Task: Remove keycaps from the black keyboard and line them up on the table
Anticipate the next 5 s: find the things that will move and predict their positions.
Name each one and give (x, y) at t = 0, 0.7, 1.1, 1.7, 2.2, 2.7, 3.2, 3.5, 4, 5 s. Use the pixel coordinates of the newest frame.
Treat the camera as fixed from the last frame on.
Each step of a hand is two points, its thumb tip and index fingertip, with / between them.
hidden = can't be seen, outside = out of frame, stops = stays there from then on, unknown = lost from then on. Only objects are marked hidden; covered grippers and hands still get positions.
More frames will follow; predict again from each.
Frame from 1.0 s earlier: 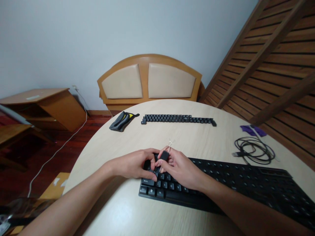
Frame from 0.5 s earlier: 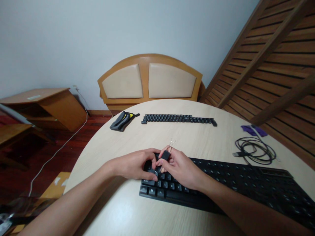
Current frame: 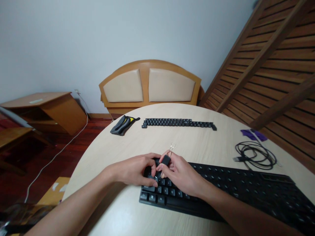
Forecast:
black binder clip: (166, 160) (163, 162) (160, 167) (162, 161) (169, 150) (172, 144) (172, 145) (171, 146) stops
black keycap: hidden hidden hidden hidden hidden (148, 162) (154, 130) (150, 129) (147, 127) (147, 126)
left hand: (158, 187)/(154, 180) (156, 183)/(154, 179) (155, 182)/(154, 176) (156, 183)/(160, 175) (156, 183)/(157, 175) (153, 164)/(153, 162) (156, 132)/(156, 130) (152, 129)/(152, 127) (150, 128)/(150, 127) (149, 127)/(150, 124)
right hand: (160, 164)/(160, 163) (157, 166)/(158, 173) (154, 172)/(156, 180) (154, 166)/(154, 175) (161, 154)/(159, 159) (163, 146)/(164, 153) (163, 147)/(163, 153) (162, 148)/(162, 153) (162, 148)/(162, 155) (161, 150)/(161, 158)

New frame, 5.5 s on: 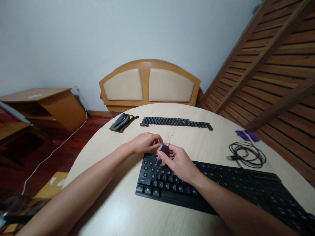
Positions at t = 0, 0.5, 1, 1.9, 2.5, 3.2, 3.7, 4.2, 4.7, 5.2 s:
black binder clip: (165, 149) (160, 155) (168, 145) (166, 153) (164, 159) (164, 158) (166, 154) (169, 149) (172, 145) (172, 146)
black keycap: hidden hidden hidden hidden hidden hidden hidden (159, 165) (158, 155) (147, 141)
left hand: (161, 145)/(162, 146) (154, 162)/(157, 160) (151, 157)/(158, 153) (155, 175)/(157, 164) (157, 176)/(158, 167) (158, 175)/(158, 169) (158, 175)/(154, 169) (158, 177)/(154, 172) (158, 159)/(155, 158) (150, 143)/(147, 144)
right hand: (158, 152)/(158, 155) (156, 160)/(156, 164) (162, 148)/(158, 150) (160, 157)/(155, 158) (159, 163)/(155, 163) (159, 161)/(155, 163) (159, 158)/(158, 158) (160, 153)/(161, 153) (164, 147)/(166, 147) (164, 148)/(165, 148)

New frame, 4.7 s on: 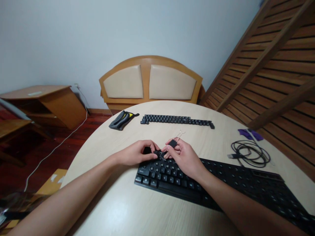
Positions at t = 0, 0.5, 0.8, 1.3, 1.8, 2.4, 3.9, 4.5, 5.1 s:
black keycap: (157, 153) (147, 139) (148, 138) (148, 136) (151, 122) stops
left hand: (158, 157)/(155, 156) (150, 141)/(147, 142) (148, 141)/(147, 141) (148, 139)/(149, 137) (153, 123)/(154, 121) (151, 125)/(152, 122) (158, 158)/(163, 155) (162, 177)/(166, 165) (161, 171)/(164, 162)
right hand: (165, 146)/(166, 146) (164, 146)/(166, 147) (164, 147)/(165, 147) (164, 148)/(165, 147) (163, 148)/(165, 148) (163, 148)/(164, 148) (163, 146)/(164, 150) (164, 147)/(164, 151) (171, 148)/(168, 150)

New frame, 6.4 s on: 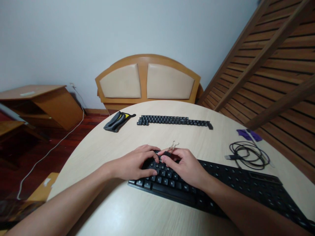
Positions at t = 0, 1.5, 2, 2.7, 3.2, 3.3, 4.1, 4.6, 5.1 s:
left hand: (155, 175)/(162, 163) (156, 175)/(163, 162) (156, 175)/(163, 162) (155, 175)/(160, 165) (156, 176)/(160, 167) (155, 175)/(159, 166) (158, 177)/(161, 165) (158, 178)/(158, 169) (158, 176)/(157, 168)
right hand: (161, 157)/(156, 156) (161, 159)/(156, 159) (160, 160)/(156, 158) (161, 157)/(158, 153) (162, 155)/(161, 151) (162, 155)/(162, 149) (159, 164)/(155, 164) (161, 156)/(160, 162) (160, 160)/(158, 162)

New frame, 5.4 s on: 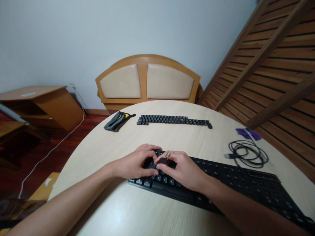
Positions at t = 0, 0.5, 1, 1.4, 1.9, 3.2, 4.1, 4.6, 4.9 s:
black binder clip: (163, 161) (165, 161) (163, 163) (164, 158) (163, 158) (163, 158) (171, 146) stops
black keycap: hidden hidden hidden hidden hidden hidden (152, 148) (149, 141) (148, 131)
left hand: (157, 175)/(155, 166) (157, 175)/(156, 167) (157, 176)/(155, 167) (157, 174)/(156, 166) (157, 174)/(157, 166) (157, 175)/(156, 166) (153, 151)/(149, 149) (149, 142)/(151, 140) (149, 132)/(149, 129)
right hand: (157, 166)/(154, 165) (158, 165)/(152, 167) (157, 167)/(154, 168) (159, 162)/(159, 169) (159, 161)/(158, 166) (160, 161)/(160, 166) (163, 150)/(164, 153) stops

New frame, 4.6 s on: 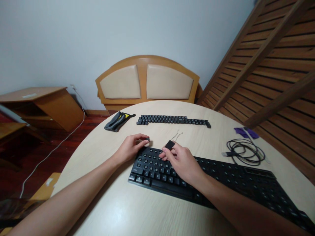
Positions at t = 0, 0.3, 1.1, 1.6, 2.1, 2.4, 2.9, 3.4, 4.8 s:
black binder clip: (170, 145) (169, 144) (169, 145) (169, 146) (169, 145) (169, 145) (166, 148) (168, 148) (164, 156)
black keycap: (148, 140) (147, 130) (150, 123) stops
left hand: (149, 141)/(150, 139) (149, 131)/(149, 129) (151, 125)/(151, 123) (150, 125)/(151, 122) (153, 124)/(154, 121) (156, 140)/(158, 139) (160, 156)/(164, 151) (156, 153)/(161, 148) (157, 170)/(159, 162)
right hand: (163, 148)/(162, 152) (162, 148)/(162, 151) (162, 149)/(162, 152) (162, 149)/(162, 152) (162, 149)/(162, 152) (163, 147)/(162, 153) (161, 151)/(160, 158) (163, 152)/(160, 154) (159, 159)/(155, 163)

